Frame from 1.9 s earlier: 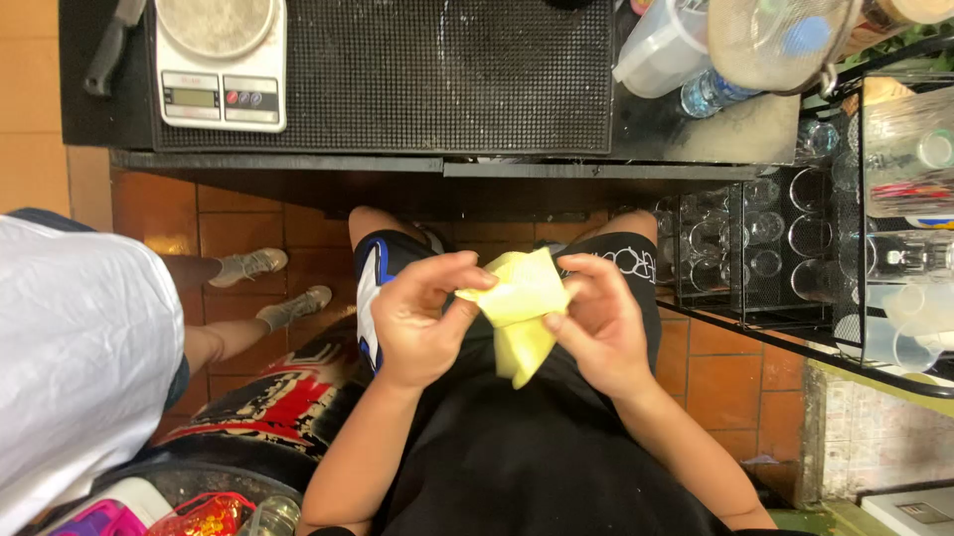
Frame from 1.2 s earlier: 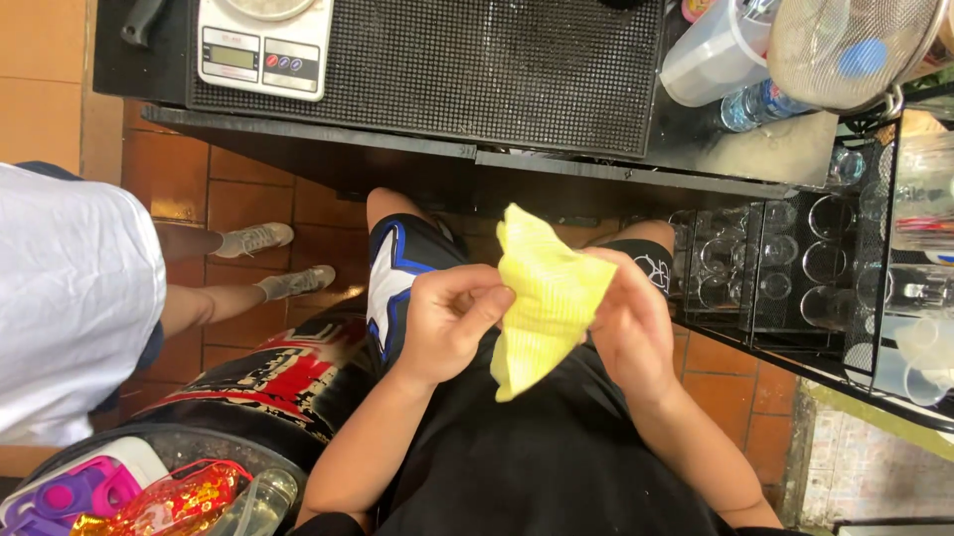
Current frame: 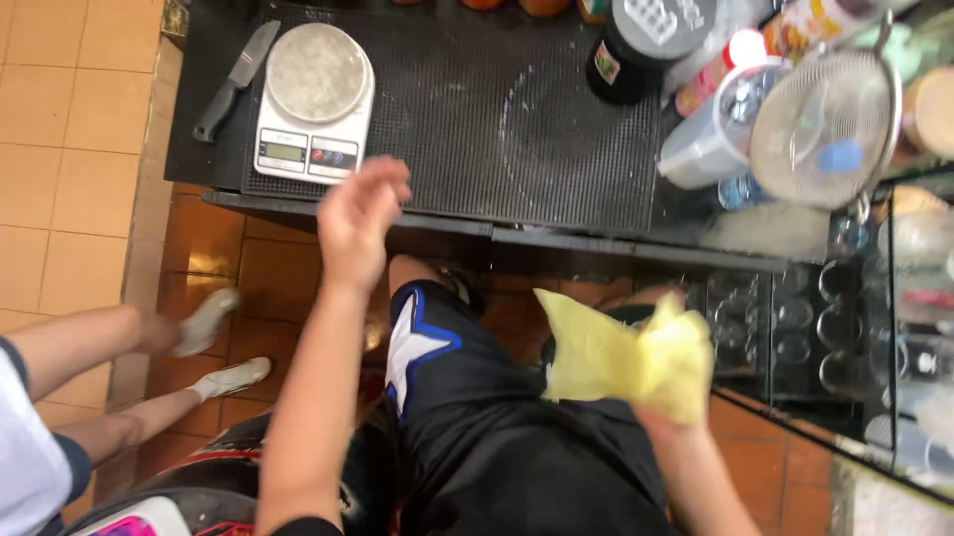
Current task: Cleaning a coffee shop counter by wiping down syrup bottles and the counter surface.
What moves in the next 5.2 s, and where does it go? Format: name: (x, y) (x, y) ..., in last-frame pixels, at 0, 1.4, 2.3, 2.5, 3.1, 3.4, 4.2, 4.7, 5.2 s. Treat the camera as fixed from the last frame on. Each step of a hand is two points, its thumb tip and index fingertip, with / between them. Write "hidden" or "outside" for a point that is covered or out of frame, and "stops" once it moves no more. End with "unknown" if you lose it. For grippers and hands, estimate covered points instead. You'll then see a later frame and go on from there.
yellow cleaning cloth: (634, 357) (621, 296) (674, 435) (680, 457) (625, 386) (693, 499) (610, 392) (732, 424) (623, 444)
brown chocolate syrup bottle: hidden (285, 120) (594, 483) (588, 489) (572, 373) (598, 482) (592, 463) (617, 454) (619, 425)
left hand: (389, 187)/(391, 167) (308, 141)/(261, 102) (576, 522)/(582, 434) (572, 532)/(561, 439) (560, 469)/(523, 400) (581, 533)/(565, 439) (587, 524)/(597, 448) (561, 494)/(575, 472) (505, 485)/(547, 401)
right hand: (689, 327)/(680, 324) (651, 287)/(635, 264) (650, 476)/(586, 383) (644, 496)/(614, 369) (629, 343)/(614, 318) (767, 485)/(643, 411) (654, 417)/(645, 369) (773, 468)/(723, 379) (673, 514)/(657, 455)

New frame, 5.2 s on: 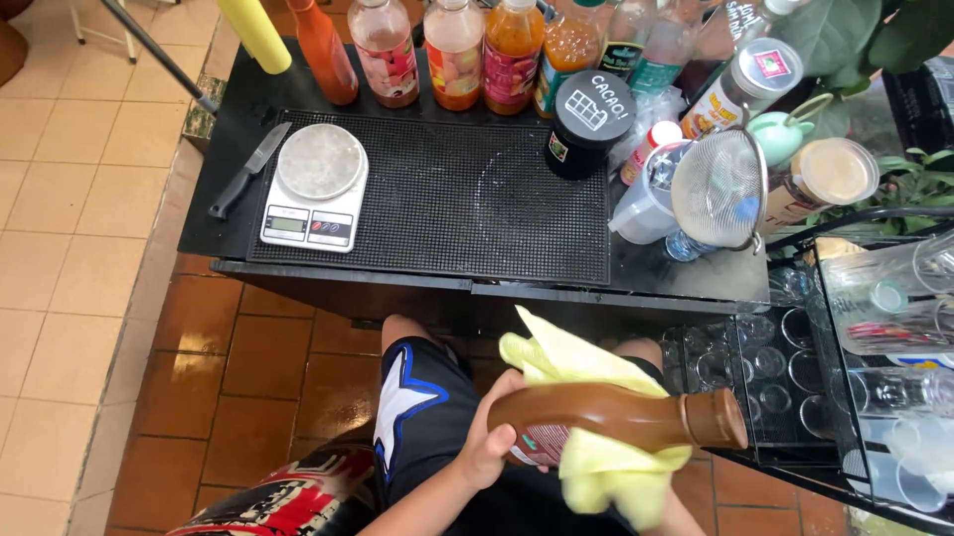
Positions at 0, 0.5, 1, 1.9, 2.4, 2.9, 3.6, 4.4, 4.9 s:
yellow cleaning cloth: (614, 465) (622, 469) (658, 397) (627, 433) (619, 435) (634, 430) (661, 423) (587, 406) (556, 401)
brown chocolate syrup bottle: (604, 420) (615, 425) (606, 436) (627, 418) (622, 415) (621, 419) (615, 445) (612, 469) (595, 472)
left hand: (511, 435)/(540, 387) (543, 465)/(535, 404) (566, 486)/(549, 407) (582, 466)/(560, 390) (577, 466)/(551, 399) (576, 468)/(555, 387) (569, 474)/(568, 393) (529, 447)/(557, 414) (515, 424)/(551, 412)
right hand: (670, 525)/(646, 473) outside/(623, 485) (704, 422)/(657, 375) (623, 445)/(640, 383) (610, 442)/(627, 380) (629, 441)/(645, 376) (681, 455)/(668, 411) (642, 483)/(627, 387) (560, 515)/(570, 432)

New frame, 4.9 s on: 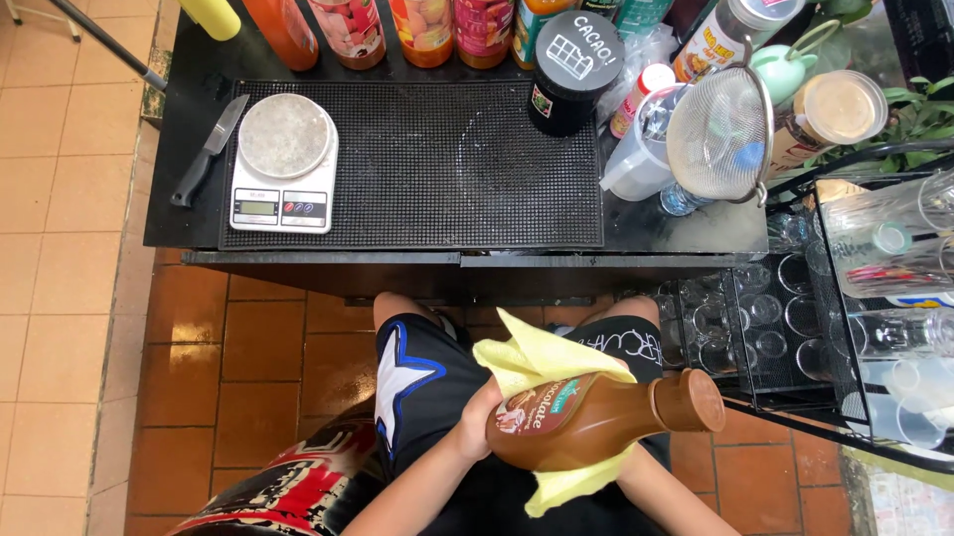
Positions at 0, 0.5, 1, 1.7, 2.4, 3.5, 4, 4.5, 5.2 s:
yellow cleaning cloth: (544, 357) (548, 361) (657, 365) (794, 167) hidden (674, 337) (690, 365) (532, 304) (456, 271)
brown chocolate syrup bottle: (589, 418) (591, 411) (600, 406) (769, 186) (789, 318) stops
orange sauce bottle: (283, 33) (283, 33) (283, 33) (283, 33) outside (744, 336) (699, 314) stops
white digital kitchen scale: (285, 162) (285, 162) (285, 162) (285, 162) (285, 162) (285, 162) (339, 196) (297, 182) (428, 210)
black-handled knife: (209, 150) (209, 150) (209, 150) (209, 150) (209, 150) (209, 150) (209, 150) (209, 150) (248, 154)
left hand: (505, 381)/(542, 365) (504, 380)/(545, 368) (543, 359)/(596, 389) (498, 212)/(499, 192) (321, 31)/(294, 13) (390, 142)/(396, 122) (356, 204)/(305, 147) (319, 182)/(236, 119) (248, 185)/(222, 166)
right hand: (553, 471)/(560, 387) (555, 430)/(556, 370) (697, 380)/(689, 344) (794, 174)/(845, 168) unknown

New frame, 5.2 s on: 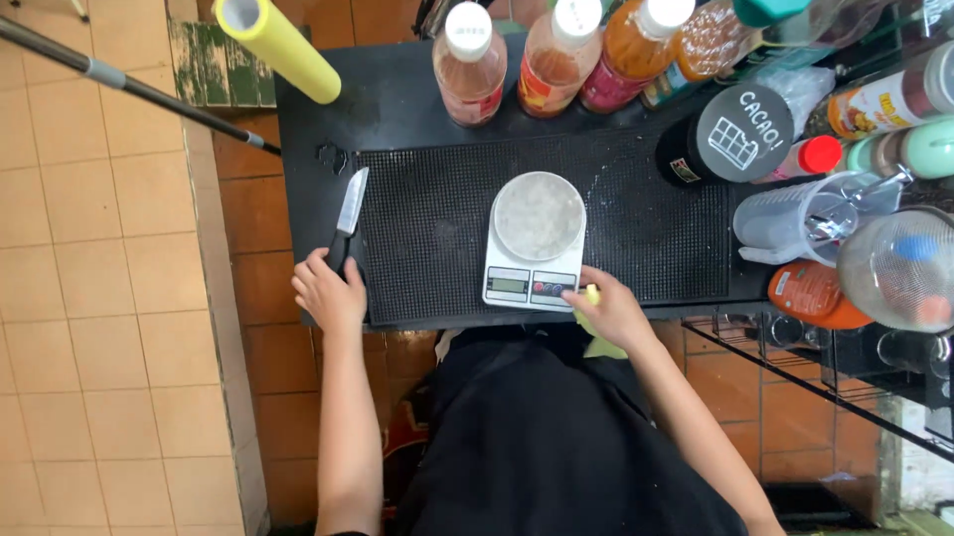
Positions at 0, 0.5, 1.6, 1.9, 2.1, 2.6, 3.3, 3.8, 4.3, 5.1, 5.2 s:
yellow cleaning cloth: (596, 328) (588, 356) outside outside outside outside outside outside outside (606, 317) (605, 321)
white digital kitchen scale: (535, 241) (535, 241) (535, 241) (535, 241) (535, 241) (535, 241) (535, 241) (535, 241) (571, 267) (477, 245) (402, 251)
black-handled knife: (344, 231) (470, 223) outside outside outside outside outside hidden hidden hidden hidden
left hand: (355, 264)/(323, 250) (505, 281)/(517, 265) (751, 373)/(759, 363) outside outside outside outside outside (673, 267)/(647, 234) (471, 224)/(448, 220) (386, 228)/(368, 226)
right hand: (564, 301)/(573, 275) (593, 328)/(581, 319) outside outside outside outside outside outside outside (602, 283)/(599, 256) (602, 291)/(602, 264)

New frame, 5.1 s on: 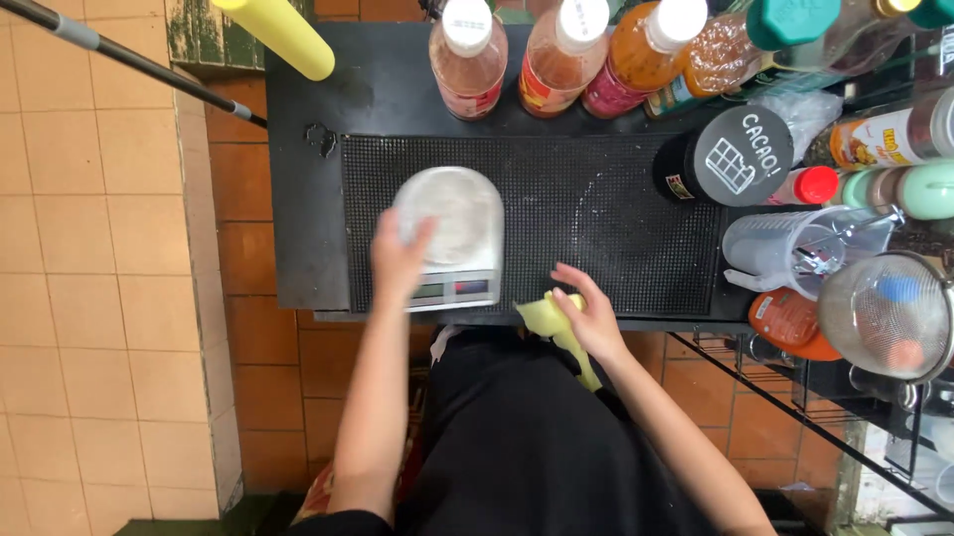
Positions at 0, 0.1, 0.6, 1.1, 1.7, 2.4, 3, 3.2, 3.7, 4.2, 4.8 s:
yellow cleaning cloth: (558, 328) (557, 331) (598, 324) (589, 322) (599, 332) outside outside outside outside outside (774, 234)
white digital kitchen scale: (450, 238) (376, 236) (287, 230) (293, 230) (274, 237) (778, 367) outside outside hidden hidden hidden
black jar labelled CACAO: (727, 158) (727, 158) (727, 158) (727, 158) (727, 158) (727, 158) (727, 158) (727, 158) (727, 158) (727, 158) (774, 144)
left hand: (432, 220)/(412, 212) (349, 213)/(334, 209) (250, 205)/(236, 194) (259, 211)/(225, 194) (270, 226)/(244, 214) (835, 486)/(879, 419) (853, 487)/(866, 486) (890, 504)/(892, 500) outside (657, 304)/(656, 300) (440, 224)/(398, 222)
right hand: (557, 294)/(559, 266) (557, 301)/(562, 274) (616, 287)/(632, 263) (599, 280)/(618, 253) (597, 310)/(609, 286) outside/(922, 499) outside outside unknown

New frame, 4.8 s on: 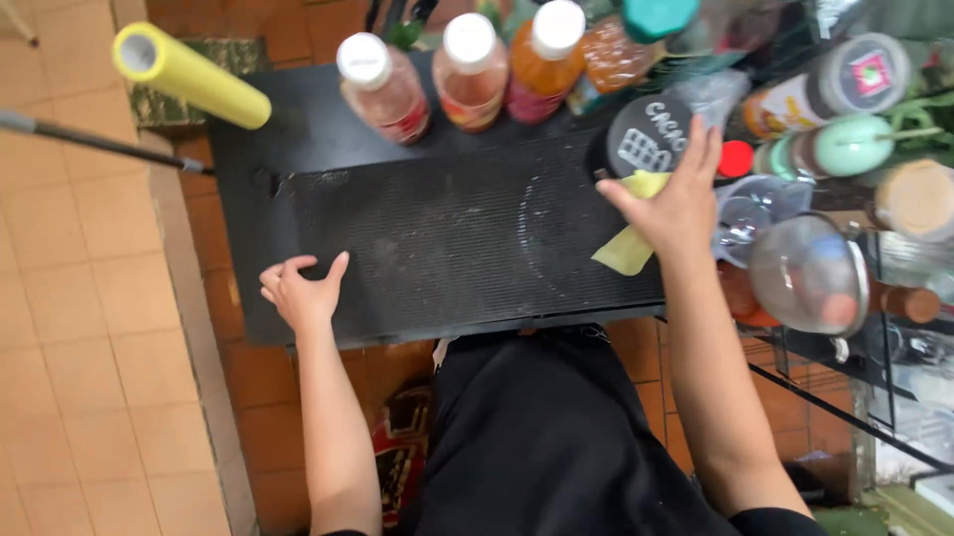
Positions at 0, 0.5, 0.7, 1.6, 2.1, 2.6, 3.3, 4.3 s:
yellow cleaning cloth: (632, 231) (618, 213) (617, 204) (621, 264) (620, 285) (610, 281) (635, 290) (479, 298)
black jar labelled CACAO: (644, 141) (652, 135) (659, 119) (657, 182) (646, 212) (628, 207) (645, 198) (645, 198)
black rubber bar mat: (470, 238) (476, 236) (467, 233) (448, 265) (338, 320) (301, 314) (261, 308) (363, 263)
crumpled clear plastic bag: (713, 97) (713, 97) (713, 97) (713, 97) (546, 167) (476, 171) (368, 178) (316, 167)
left hand: (342, 260)/(300, 264) (313, 263)/(306, 278) (301, 267)/(298, 273) (328, 330)/(312, 340) (200, 457)/(210, 420) unknown
right hand: (604, 190)/(707, 115) (606, 174)/(702, 109) (614, 172)/(704, 102) (609, 228)/(717, 166) (604, 258)/(714, 193) (590, 250)/(683, 182) (624, 267)/(688, 224) (440, 242)/(439, 235)

